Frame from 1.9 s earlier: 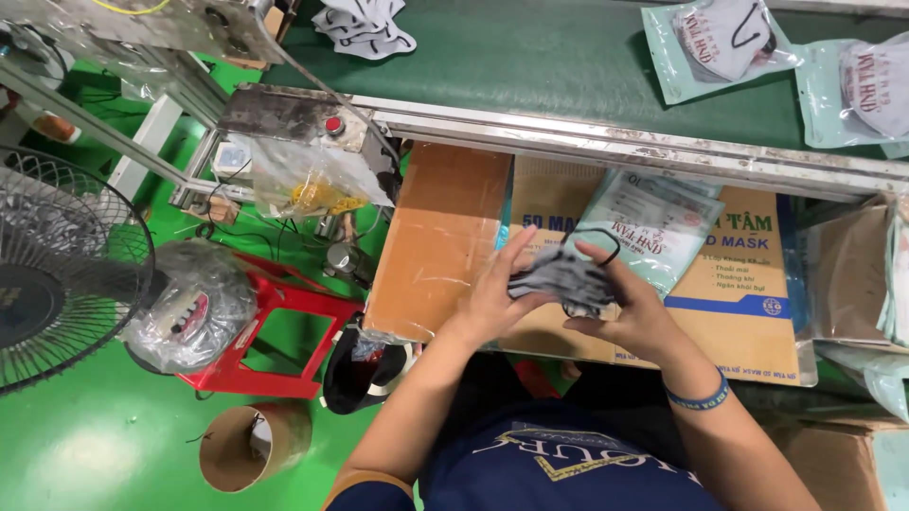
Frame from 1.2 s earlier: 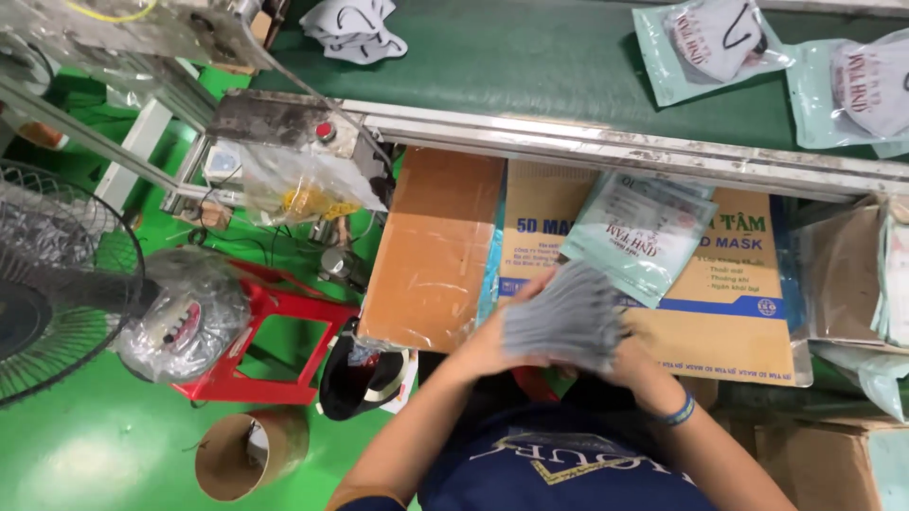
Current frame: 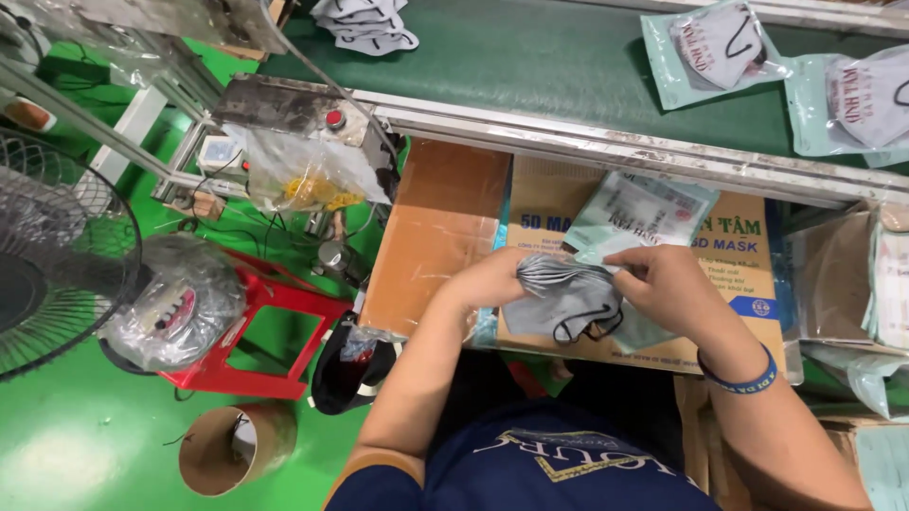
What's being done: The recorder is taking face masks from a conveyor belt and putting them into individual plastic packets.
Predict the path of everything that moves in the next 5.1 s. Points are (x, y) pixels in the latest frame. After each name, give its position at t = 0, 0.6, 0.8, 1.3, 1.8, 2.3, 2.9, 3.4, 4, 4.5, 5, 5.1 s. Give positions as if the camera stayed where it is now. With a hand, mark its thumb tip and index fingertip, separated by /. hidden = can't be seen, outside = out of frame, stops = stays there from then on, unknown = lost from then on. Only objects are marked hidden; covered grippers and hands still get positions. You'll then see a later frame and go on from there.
stack of grey face masks: (562, 298) (594, 380) (614, 393) (625, 400) (741, 210) (711, 69) stops
mint green plastic packet: (625, 298) (615, 371) (618, 393) (624, 386) (739, 186) (696, 72) stops
stack of grey face masks: (364, 24) (364, 24) (364, 24) (364, 24) (364, 24) (457, 42) (633, 119) (562, 274) (557, 277) (566, 265) (552, 320) (554, 305)
left hand: (551, 299)/(572, 277) (586, 366)/(603, 343) (593, 398)/(587, 387) (592, 354)/(580, 346) (659, 163)/(631, 174) (459, 93)/(493, 51) (579, 171)/(564, 91) (552, 320)/(560, 275) (523, 317)/(527, 294) (546, 303)/(536, 244) (538, 328)/(542, 275) (534, 329)/(542, 275)
right hand: (617, 277)/(605, 264) (585, 371)/(578, 319) (614, 374)/(605, 359) (656, 354)/(646, 342) (832, 290)/(830, 270) (815, 296)/(811, 289) (590, 235)/(636, 170) (560, 314)/(585, 259) (603, 278)/(603, 264) (616, 291)/(603, 273) (562, 326)/(553, 292) (566, 326)/(556, 285)

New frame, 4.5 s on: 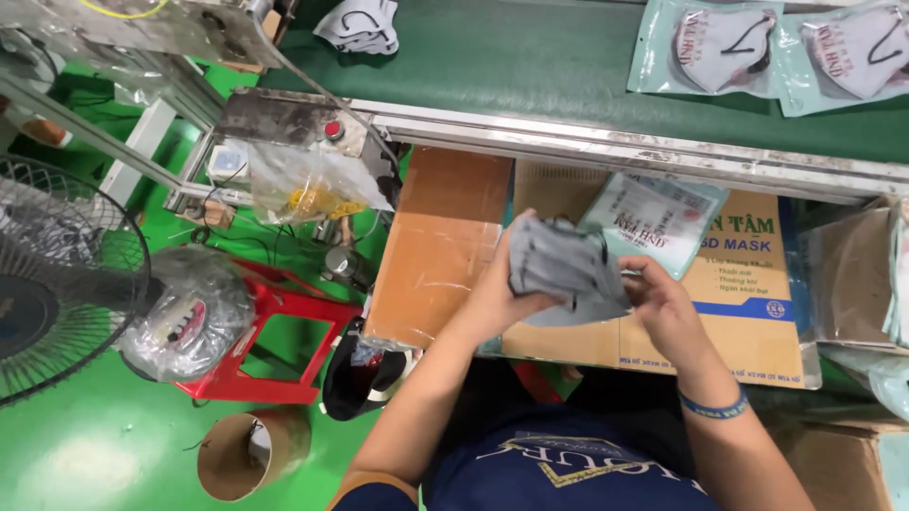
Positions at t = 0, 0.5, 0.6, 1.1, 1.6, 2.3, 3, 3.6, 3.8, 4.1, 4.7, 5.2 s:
stack of grey face masks: (565, 270) (557, 322) (558, 307) (594, 283) (503, 304) (578, 375) (577, 371) (579, 286) (566, 316) (576, 322) (607, 287) (621, 389)
mint green plastic packet: (653, 224) (653, 224) (653, 224) (653, 224) (637, 227) (620, 240) (609, 252) (647, 253) (634, 256) (628, 314) (634, 283) (625, 386)
left hand: (553, 303)/(541, 242) (547, 327)/(549, 273) (543, 328)/(549, 273) (565, 300)/(567, 259) (496, 327)/(510, 302) (556, 368)/(571, 354) (549, 359)/(571, 341) (573, 291)/(572, 275) (561, 301)/(564, 280) (539, 307)/(552, 270) (584, 306)/(588, 285) (616, 401)/(621, 374)
right hand: (624, 288)/(610, 270) (572, 324)/(562, 290) (576, 324)/(564, 283) (584, 317)/(586, 283) (625, 255)/(621, 237) (594, 307)/(594, 293) (595, 279)/(582, 258) (584, 300)/(594, 253) (618, 293)/(617, 252) (652, 281)/(633, 263) (586, 326)/(595, 277) (611, 372)/(608, 336)

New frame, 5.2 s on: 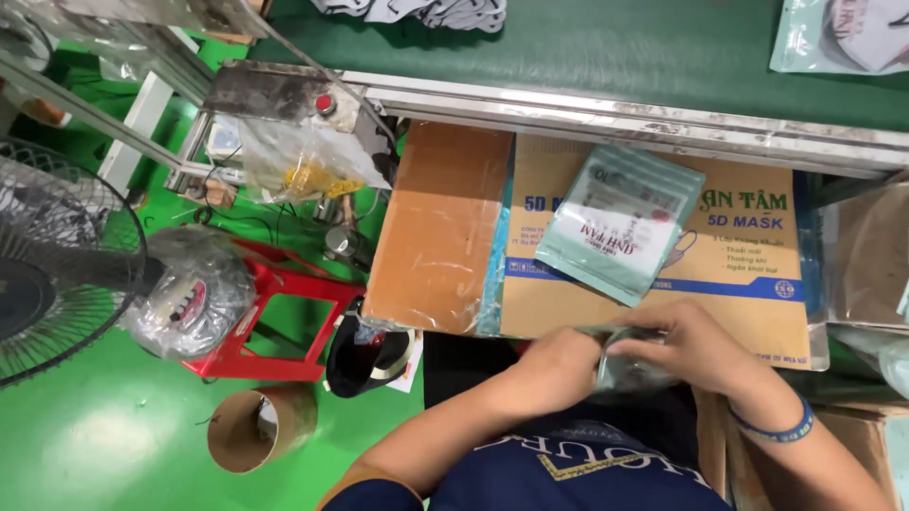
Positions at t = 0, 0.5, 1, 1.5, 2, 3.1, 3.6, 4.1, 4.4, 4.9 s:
stack of grey face masks: (625, 369) (629, 370) outside stops
mint green plastic packet: (629, 366) (629, 361) outside stops
stack of grey face masks: (440, 13) (440, 13) (440, 13) (464, 26) (576, 141) (522, 264) (530, 265) (520, 276) (554, 255) (543, 319)
mint green plastic packet: (621, 223) (621, 223) (621, 223) (621, 223) (621, 223) (621, 223) (621, 223) (621, 223) (621, 223) (619, 204)
left hand: (620, 380)/(626, 353) (586, 323)/(592, 309) (549, 34)/outside (465, 44)/(476, 11) (577, 156)/(563, 110) (526, 305)/(502, 237) (526, 289)/(527, 254) (520, 287)/(507, 240) (536, 307)/(522, 235) (535, 312)/(541, 268)
right hand: (615, 351)/(612, 314) (652, 343)/(645, 334) (804, 236)/(803, 228) (646, 178)/(642, 172) (572, 221)/(610, 141) (531, 293)/(532, 238) (578, 224)/(581, 185) (525, 289)/(515, 245) (543, 298)/(537, 268) (593, 268)/(597, 261)

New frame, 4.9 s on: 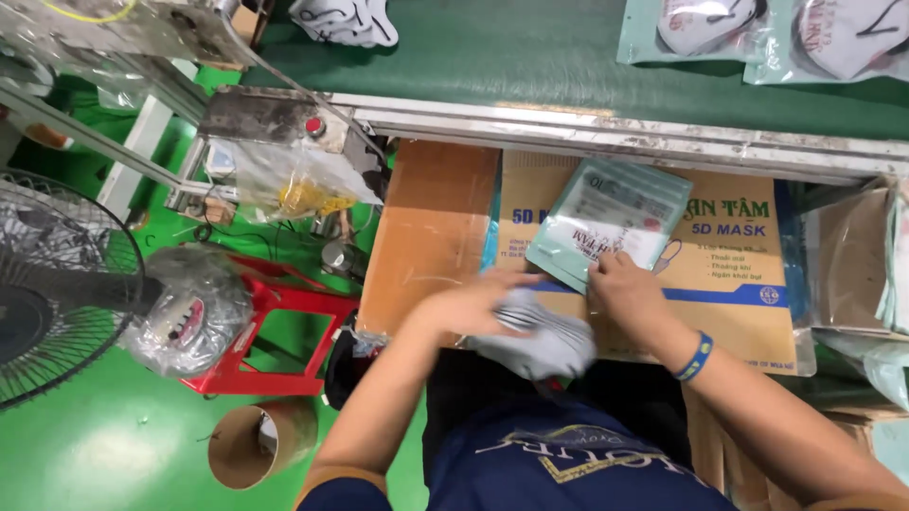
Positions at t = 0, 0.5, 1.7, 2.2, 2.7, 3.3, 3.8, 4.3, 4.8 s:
stack of grey face masks: (537, 338) (583, 357) (623, 384) (634, 364) (739, 25) stops
mint green plastic packet: (611, 223) (616, 233) (627, 379) (635, 356) (726, 33) stops
stack of grey face masks: (344, 20) (344, 20) (344, 20) (344, 20) (462, 22) outside (585, 336) (577, 354) (562, 319)
left hand: (529, 331)/(535, 286) (568, 344)/(583, 325) (602, 390)/(600, 375) (607, 310)/(602, 299) (482, 39)/outside (510, 38)/outside (553, 305)/(552, 254) (572, 393)/(561, 309) (541, 316)/(542, 268)
right hand: (587, 286)/(591, 278) (594, 248)/(588, 233) (621, 391)/(605, 360) (687, 331)/(680, 319) unknown

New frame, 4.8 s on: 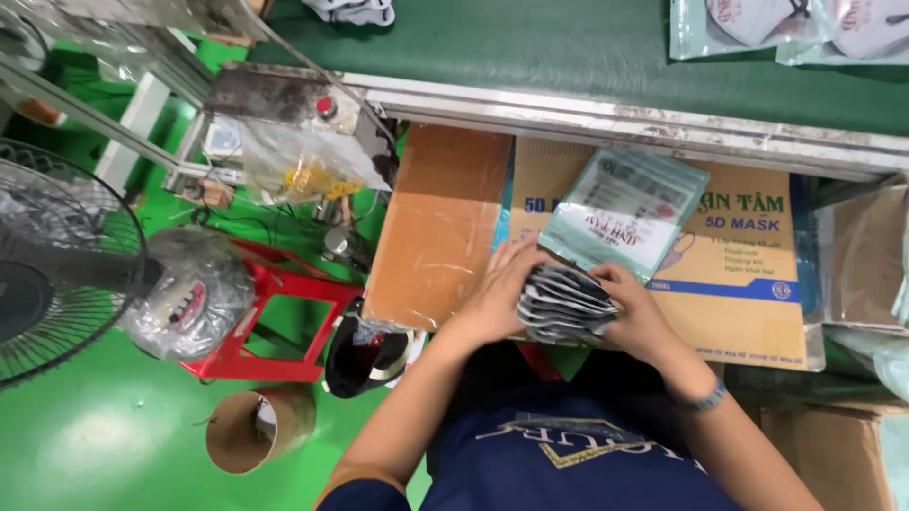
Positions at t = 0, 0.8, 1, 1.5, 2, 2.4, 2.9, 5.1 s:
stack of grey face masks: (565, 302) (582, 304) (598, 288) (525, 328) (577, 332) (555, 300) (606, 253) (742, 20)
mint green plastic packet: (625, 213) (625, 213) (625, 213) (625, 213) (626, 207) (607, 270) (604, 248) (736, 38)
stack of grey face masks: (349, 10) (349, 10) (349, 10) (349, 10) (349, 10) (349, 10) (349, 10) outside
left hand: (544, 300)/(547, 252) (571, 325)/(571, 268) (573, 313)/(571, 266) (517, 331)/(536, 294) (578, 334)/(579, 302) (540, 313)/(556, 290) (572, 281)/(584, 268) outside
right hand: (586, 322)/(577, 279) (588, 325)/(596, 281) (586, 324)/(590, 282) (594, 292)/(588, 272) (607, 262)/(606, 240) (619, 253)/(600, 249) (580, 303)/(580, 258) (706, 236)/(711, 229)

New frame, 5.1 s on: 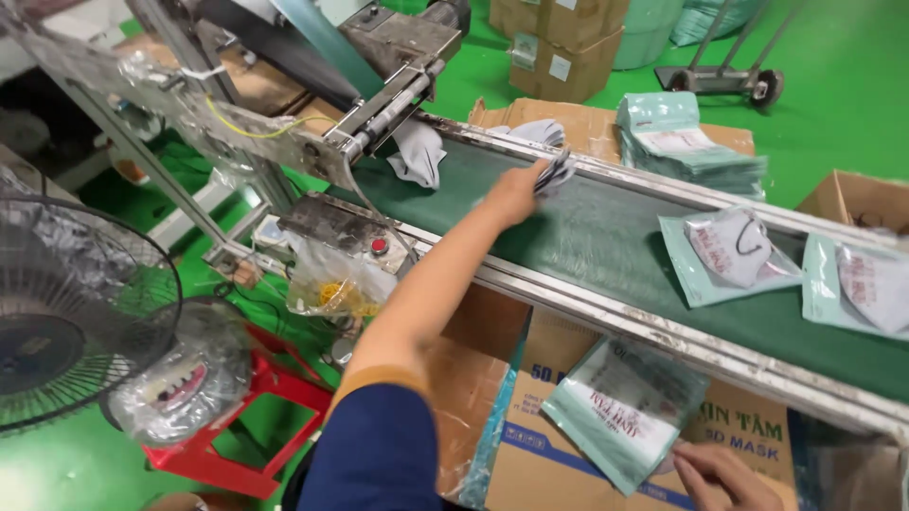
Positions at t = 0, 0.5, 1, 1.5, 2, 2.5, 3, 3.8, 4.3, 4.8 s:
stack of grey face masks: (551, 173) (601, 456) (529, 486) (516, 505) outside outside outside outside outside outside
mint green plastic packet: (625, 409) (625, 409) (625, 409) (625, 409) (625, 409) (616, 422) (597, 476) outside outside outside
left hand: (534, 197)/(547, 174) (556, 478)/(558, 383) (510, 500)/(517, 422) (503, 497)/(509, 455) (473, 488)/(489, 451) outside/(567, 476) outside/(554, 477) outside outside outside
right hand: (685, 453)/(690, 447) (605, 489)/(613, 458) outside/(542, 457) outside/(530, 459) outside/(538, 486) (589, 468)/(590, 464) (616, 448)/(601, 439) outside outside outside

